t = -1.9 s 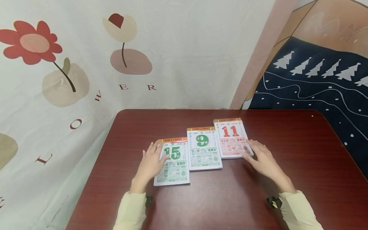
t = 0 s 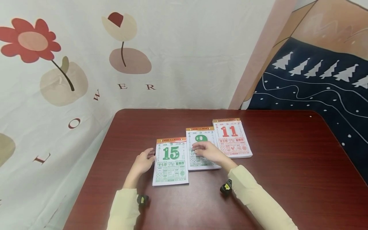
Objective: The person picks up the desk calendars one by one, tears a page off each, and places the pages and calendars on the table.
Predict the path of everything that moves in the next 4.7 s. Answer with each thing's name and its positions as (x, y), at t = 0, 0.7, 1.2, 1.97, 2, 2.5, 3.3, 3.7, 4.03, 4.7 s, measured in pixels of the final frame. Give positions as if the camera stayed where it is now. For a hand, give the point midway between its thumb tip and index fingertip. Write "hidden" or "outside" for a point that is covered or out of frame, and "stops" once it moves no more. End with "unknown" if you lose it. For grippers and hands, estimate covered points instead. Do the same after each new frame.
right hand: (188, 150) (181, 149) (182, 148) (182, 149) (182, 149) (182, 150) (182, 149) (181, 148) (182, 146) (181, 144)

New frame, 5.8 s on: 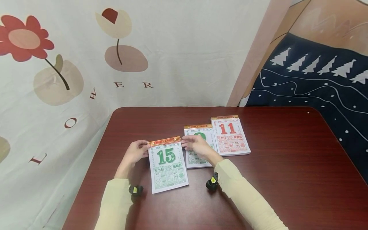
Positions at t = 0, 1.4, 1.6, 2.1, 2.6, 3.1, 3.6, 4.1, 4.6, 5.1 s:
green-print tear-off calendar pad: (168, 165) (169, 166) (169, 166) (171, 166) (182, 160) (197, 153) (210, 149) (217, 147) stops
left hand: (143, 144) (145, 145) (144, 144) (146, 142) (155, 137) (172, 129) (186, 125) (194, 123) stops
right hand: (178, 142) (179, 142) (179, 141) (182, 139) (193, 132) (209, 125) (222, 122) (231, 121) stops

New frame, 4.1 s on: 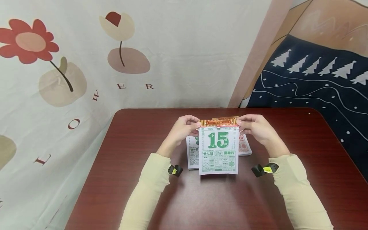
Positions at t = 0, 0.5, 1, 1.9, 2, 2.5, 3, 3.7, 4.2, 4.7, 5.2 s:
green-print tear-off calendar pad: (219, 147) (220, 146) (220, 145) (221, 144) (221, 144) (221, 143) (219, 141) (213, 134) (210, 130) (208, 127) (207, 124)
left hand: (195, 123) (197, 123) (197, 123) (197, 125) (198, 125) (198, 126) (196, 124) (189, 120) (187, 117) (185, 114) (183, 111)
right hand: (232, 122) (234, 121) (234, 121) (233, 119) (233, 118) (232, 117) (231, 117) (228, 129) (219, 136) (212, 140) (206, 142)

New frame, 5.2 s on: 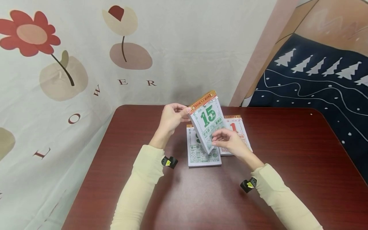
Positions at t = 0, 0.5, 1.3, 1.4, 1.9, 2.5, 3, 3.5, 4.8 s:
green-print tear-off calendar pad: (209, 122) (209, 119) (209, 119) (209, 119) (209, 122) (207, 128) (206, 130) stops
calendar page with green 15: hidden hidden hidden hidden (209, 124) (209, 129) (210, 132) (213, 132) (215, 132)
left hand: (184, 109) (185, 108) (185, 109) (185, 109) (185, 111) (185, 116) (184, 116) stops
right hand: (207, 140) (205, 145) (204, 146) (204, 147) (206, 148) (214, 142) (219, 136) (223, 135) (228, 132)

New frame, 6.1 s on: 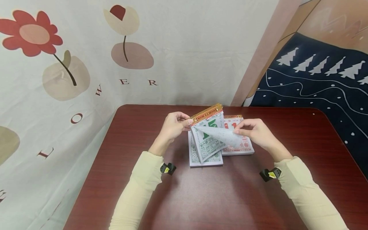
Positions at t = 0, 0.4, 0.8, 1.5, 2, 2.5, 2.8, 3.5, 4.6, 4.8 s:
green-print tear-off calendar pad: (209, 133) (209, 133) (209, 133) (205, 134) (201, 135) (202, 136) (197, 137) (193, 136) (181, 139) (177, 141)
calendar page with green 15: (217, 133) (217, 133) (217, 133) (223, 131) (232, 129) (237, 128) (240, 119) (244, 121) (260, 121) (268, 119)
left hand: (187, 121) (186, 121) (186, 121) (184, 121) (178, 121) (177, 122) (173, 122) (169, 121) (156, 123) (151, 124)
right hand: (229, 131) (229, 131) (229, 131) (234, 130) (246, 125) (253, 122) (262, 122) (267, 121) (278, 125) (285, 127)

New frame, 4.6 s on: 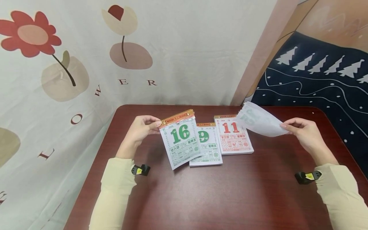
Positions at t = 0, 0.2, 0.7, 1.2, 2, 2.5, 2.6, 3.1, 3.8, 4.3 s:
green-print tear-off calendar pad: (181, 139) (177, 141) (167, 142) (162, 146) (166, 149) stops
calendar page with green 15: (259, 121) (268, 118) (285, 129) (299, 131) (282, 131) (274, 128) (276, 128) (265, 145) (271, 142) (286, 137)
left hand: (155, 123) (151, 125) (141, 125) (135, 129) (142, 131) (141, 132) (141, 132) (141, 134) (141, 134) (139, 133)
right hand: (277, 125) (284, 127) (303, 132) (318, 133) (296, 136) (292, 134) (293, 135) (274, 147) (274, 146) (286, 142)

